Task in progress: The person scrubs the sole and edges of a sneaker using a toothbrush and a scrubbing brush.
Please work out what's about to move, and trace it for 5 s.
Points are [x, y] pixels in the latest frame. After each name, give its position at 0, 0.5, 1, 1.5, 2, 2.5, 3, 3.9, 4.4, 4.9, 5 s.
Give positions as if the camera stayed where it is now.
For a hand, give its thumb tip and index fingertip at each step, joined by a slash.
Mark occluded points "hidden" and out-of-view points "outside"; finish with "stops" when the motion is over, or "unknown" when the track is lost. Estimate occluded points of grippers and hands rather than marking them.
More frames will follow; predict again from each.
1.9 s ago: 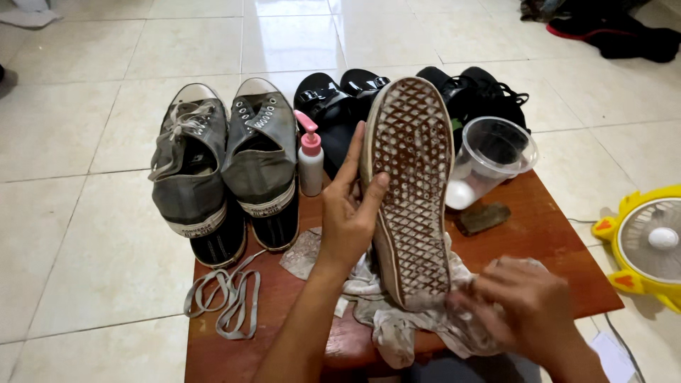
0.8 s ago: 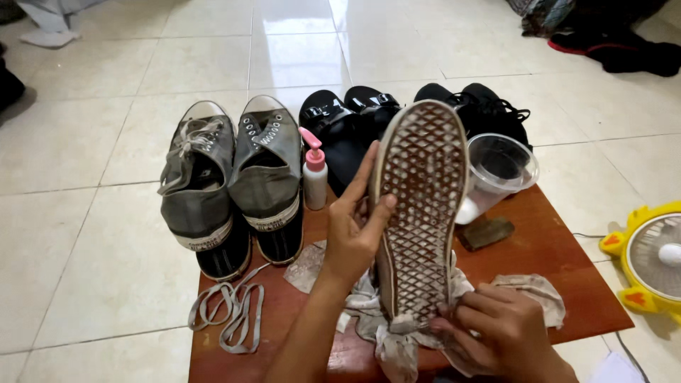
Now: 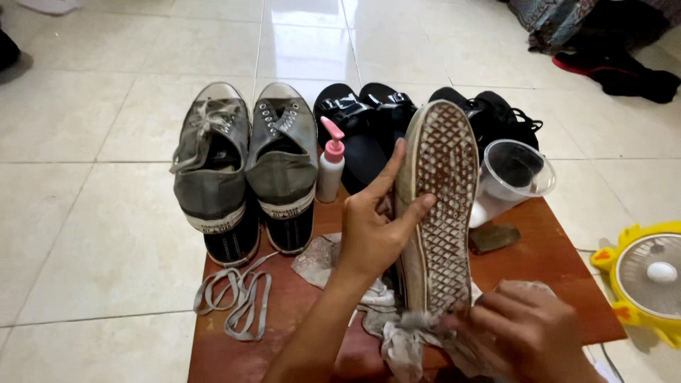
sneaker with brown waffle sole: [438, 211] [442, 212] [442, 214] [448, 216] [451, 216] [450, 218] [445, 214] [458, 222] [458, 222] [431, 216] [431, 214]
toothbrush: [442, 319] [453, 281] [443, 299] [451, 320] [458, 277] [551, 180] [592, 175] hidden hidden hidden hidden
brown scrubbing brush: [495, 238] [495, 238] [495, 238] [495, 238] [495, 238] [495, 238] [495, 238] [499, 254] [447, 327] [463, 339] [459, 339]
left hand: [430, 199]/[400, 141] [437, 202]/[406, 142] [438, 205]/[408, 144] [445, 213]/[415, 147] [445, 211]/[418, 147] [429, 206]/[405, 145] [422, 200]/[393, 143] [433, 215]/[407, 150] [439, 211]/[430, 159] [409, 185]/[400, 148] [409, 185]/[399, 148]
right hand: [447, 314]/[476, 326] [461, 287]/[494, 311] [459, 295]/[476, 312] [442, 322]/[460, 325] [466, 282]/[498, 300] [588, 204]/[576, 184] [560, 173]/[574, 142] [497, 272]/[502, 241] [429, 340]/[466, 310] [453, 329]/[445, 336] [440, 331]/[450, 327]

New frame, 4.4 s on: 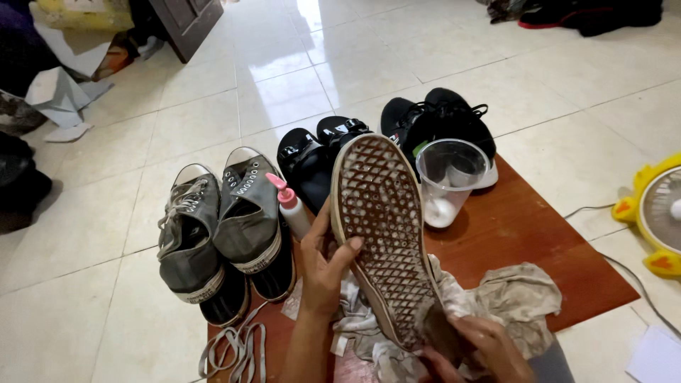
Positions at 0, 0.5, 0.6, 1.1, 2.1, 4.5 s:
sneaker with brown waffle sole: [385, 240] [372, 238] [371, 236] [368, 240] stops
brown scrubbing brush: [442, 334] [443, 345] [439, 346] [445, 351] [440, 345] [427, 353]
left hand: [360, 238]/[349, 190] [339, 218]/[330, 185] [340, 218]/[330, 185] [338, 218]/[332, 191] [337, 218]/[335, 196] [336, 220]/[337, 197]
right hand: [429, 351]/[453, 312] [432, 337]/[423, 346] [422, 342]/[426, 337] [426, 354]/[442, 337] [419, 339]/[435, 332] [438, 382]/outside

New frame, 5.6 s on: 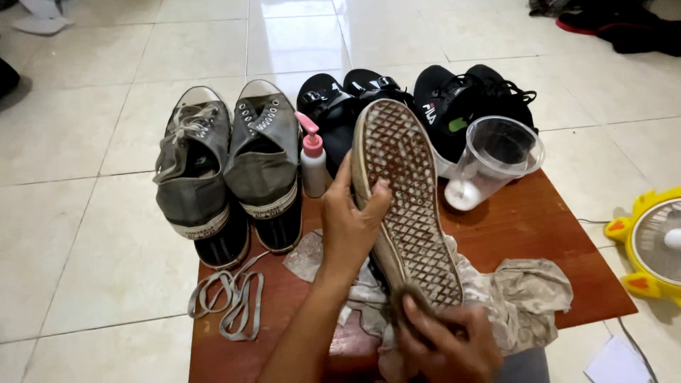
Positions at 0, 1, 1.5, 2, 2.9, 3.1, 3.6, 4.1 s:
brown scrubbing brush: [415, 314] [416, 322] [420, 331] [415, 339] [408, 298] [414, 332] [411, 311] [404, 303]
right hand: [407, 307]/[405, 304] [410, 321]/[403, 315] [411, 323]/[436, 337] [403, 342]/[426, 351] [392, 290]/[401, 281] [405, 340]/[409, 327] [395, 316]/[406, 299] [395, 312]/[398, 305]

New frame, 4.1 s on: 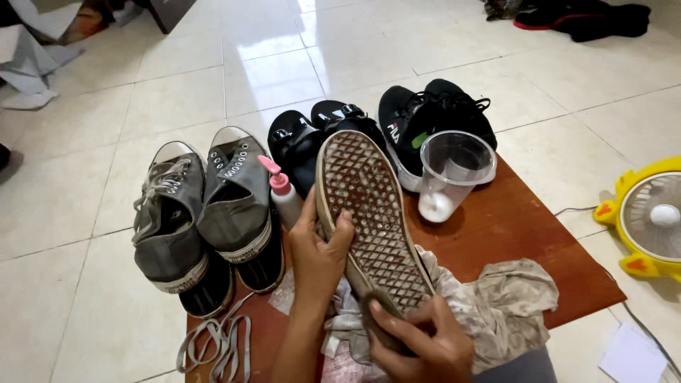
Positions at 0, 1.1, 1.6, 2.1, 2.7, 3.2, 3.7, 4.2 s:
sneaker with brown waffle sole: [369, 231] [372, 228] [373, 229] [376, 230] [374, 234] [380, 232] [386, 233] [382, 239]
brown scrubbing brush: [386, 320] [385, 321] [392, 336] [415, 357] [443, 334] [453, 321] [456, 325] [450, 320]
left hand: [346, 211]/[337, 179] [347, 211]/[339, 181] [348, 210]/[341, 181] [354, 209]/[344, 182] [351, 210]/[340, 182] [357, 213]/[344, 180] [365, 217]/[349, 181] [358, 216]/[350, 184]
right hand: [380, 331]/[380, 324] [388, 318]/[390, 340] [388, 339]/[391, 345] [407, 367]/[409, 348] [439, 342]/[449, 314] [438, 318]/[453, 298] [444, 324]/[455, 304] [437, 316]/[447, 296]

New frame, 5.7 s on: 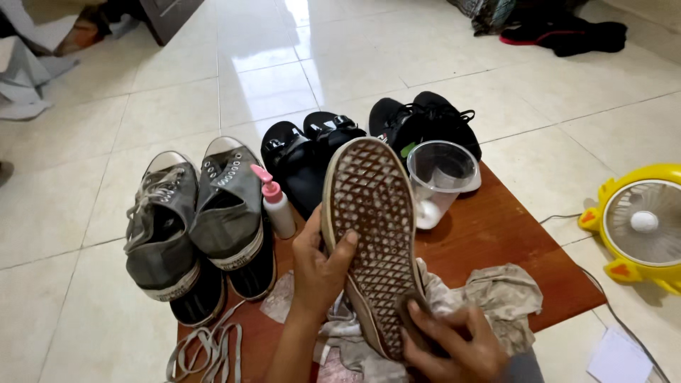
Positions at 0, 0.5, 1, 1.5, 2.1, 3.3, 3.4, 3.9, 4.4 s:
brown scrubbing brush: [420, 322] [420, 339] [414, 348] [409, 356] [408, 361] [407, 349] [408, 354] [406, 330] [382, 298]
right hand: [412, 336]/[413, 312] [411, 335]/[431, 343] unknown

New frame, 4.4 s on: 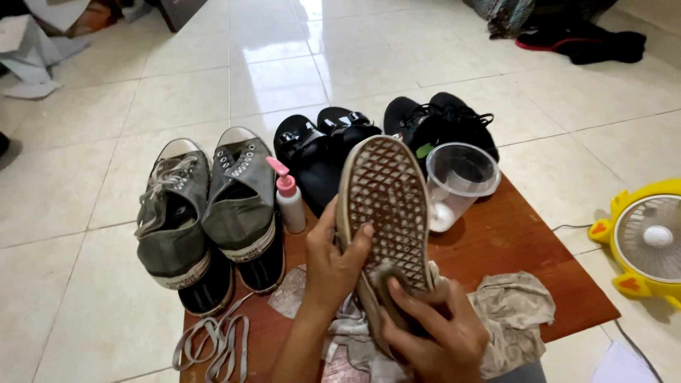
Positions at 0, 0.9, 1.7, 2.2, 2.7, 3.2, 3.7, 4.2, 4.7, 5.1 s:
sneaker with brown waffle sole: [387, 247] [396, 243] [396, 245] [396, 244] [401, 243] [397, 244] [394, 248] [394, 245] [396, 235] [392, 238]
brown scrubbing brush: [396, 299] [431, 348] [430, 294] [434, 325] [437, 343] [425, 330] [420, 296] [420, 293] [418, 312] [419, 304]
left hand: [367, 222]/[368, 197] [377, 227]/[377, 196] [379, 229]/[377, 192] [378, 225]/[379, 199] [382, 228]/[381, 197] [376, 226]/[376, 196] [370, 223]/[374, 194] [364, 214]/[364, 183] [370, 214]/[369, 185] [364, 211]/[364, 186]
right hand: [384, 292]/[393, 281] [417, 357]/[424, 336] [414, 296]/[429, 277] [418, 323]/[430, 308] [436, 338]/[449, 354] [422, 323]/[442, 346] [425, 314]/[409, 294] [447, 335]/[410, 310] [436, 290]/[424, 281] [433, 325]/[411, 316]

